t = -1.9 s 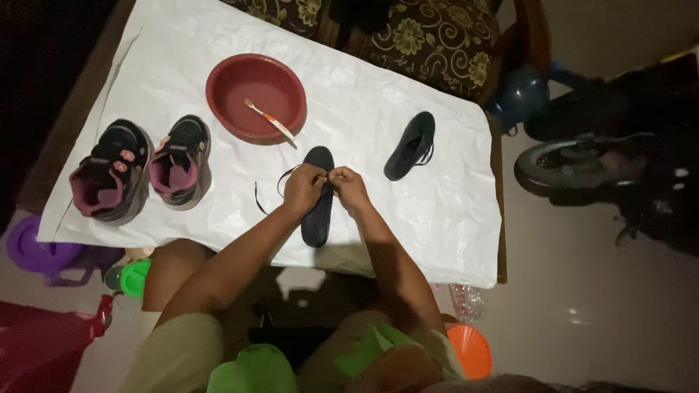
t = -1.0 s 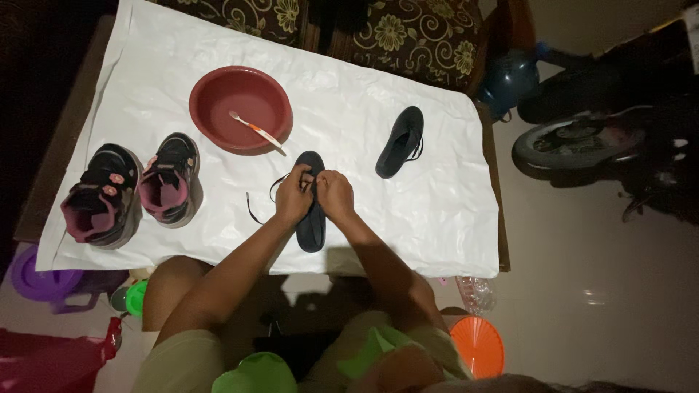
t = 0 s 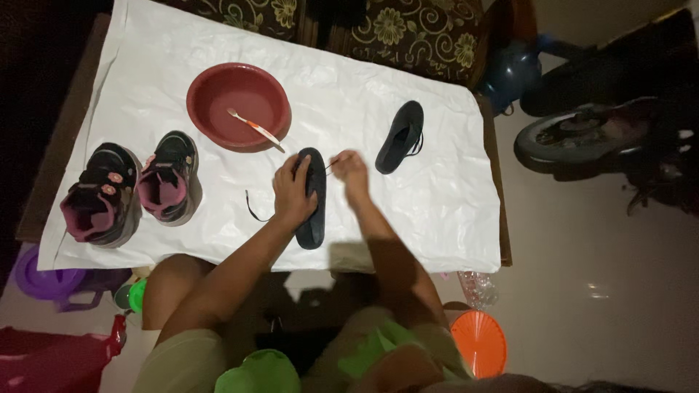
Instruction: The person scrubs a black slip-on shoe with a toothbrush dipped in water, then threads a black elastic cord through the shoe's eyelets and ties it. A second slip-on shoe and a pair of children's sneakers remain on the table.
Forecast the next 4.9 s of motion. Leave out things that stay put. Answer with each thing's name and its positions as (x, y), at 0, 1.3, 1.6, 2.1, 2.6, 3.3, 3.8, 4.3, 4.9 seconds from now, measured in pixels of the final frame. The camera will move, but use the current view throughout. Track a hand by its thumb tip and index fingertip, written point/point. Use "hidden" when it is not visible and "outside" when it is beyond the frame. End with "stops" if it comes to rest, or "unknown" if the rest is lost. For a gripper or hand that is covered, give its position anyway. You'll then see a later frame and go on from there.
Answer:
black elastic cord: (325, 169) (305, 186) (302, 187) (304, 187) (306, 187) (309, 185) (306, 181) (285, 183) (260, 204)
left hand: (314, 196)/(306, 157) (299, 184)/(303, 175) (300, 187)/(306, 180) (298, 185)/(302, 179) (301, 186)/(305, 180) (308, 181)/(309, 175) (296, 171)/(301, 173) (236, 141)/(240, 140) (320, 203)/(313, 163)
right hand: (343, 155)/(339, 155) (316, 183)/(315, 181) (318, 183)/(315, 182) (317, 186)/(316, 187) (316, 187)/(315, 188) (316, 185)/(317, 185) (307, 192)/(321, 196) (311, 196)/(326, 201) (314, 210)/(329, 190)

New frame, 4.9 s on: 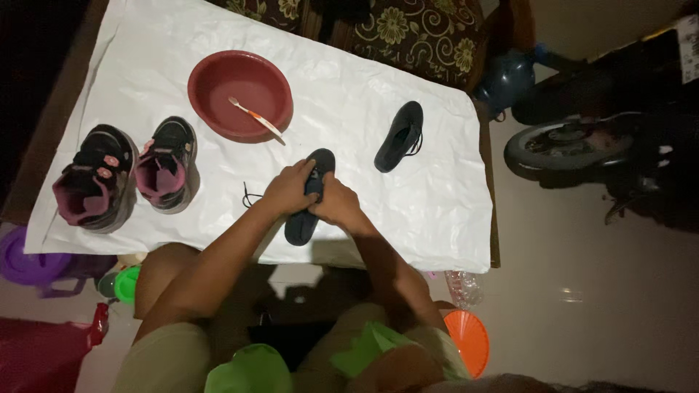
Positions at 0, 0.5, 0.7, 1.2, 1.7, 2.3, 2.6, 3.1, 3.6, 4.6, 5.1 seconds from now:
black elastic cord: (256, 198) (256, 198) (303, 183) (298, 179) (290, 163) (316, 184) (320, 187) (321, 181) stops
left hand: (317, 199)/(311, 159) (310, 187)/(306, 170) (301, 176)/(299, 174) (293, 172)/(289, 174) (253, 124)/(257, 125) (317, 190)/(315, 179) (320, 195)/(320, 182) (315, 180)/(318, 176) (318, 183)/(317, 180) (324, 185)/(321, 183) (322, 180)/(323, 180)
right hand: (310, 206)/(325, 187) (324, 184)/(329, 186) (323, 184)/(330, 186) (323, 189)/(332, 189) (324, 189)/(332, 190) (323, 195)/(330, 193) (330, 188)/(327, 189) stops

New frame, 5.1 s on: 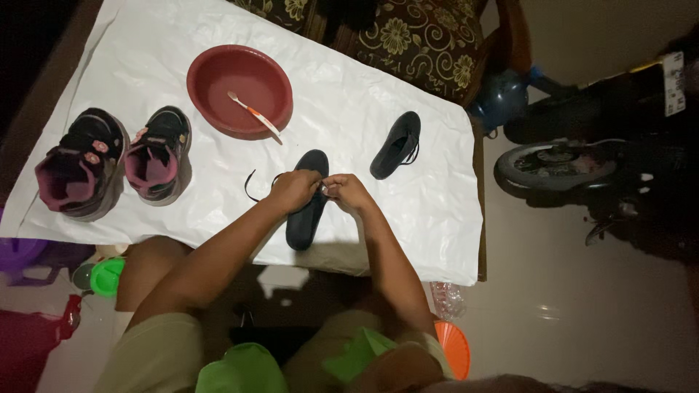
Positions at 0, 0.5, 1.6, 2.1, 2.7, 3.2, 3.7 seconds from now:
black elastic cord: (320, 184) (320, 185) (340, 175) (350, 182) (308, 182) (309, 176) (303, 182)
left hand: (317, 182)/(317, 182) (318, 183)/(317, 183) (311, 205)/(316, 161) (312, 199)/(310, 177) (296, 176)/(301, 175) (289, 178)/(296, 176) (295, 178)/(299, 176)
right hand: (327, 191)/(320, 186) (326, 191)/(320, 186) (389, 162)/(386, 165) (422, 163)/(421, 164) (318, 174)/(316, 174) (324, 171)/(318, 168) (310, 180)/(309, 179)

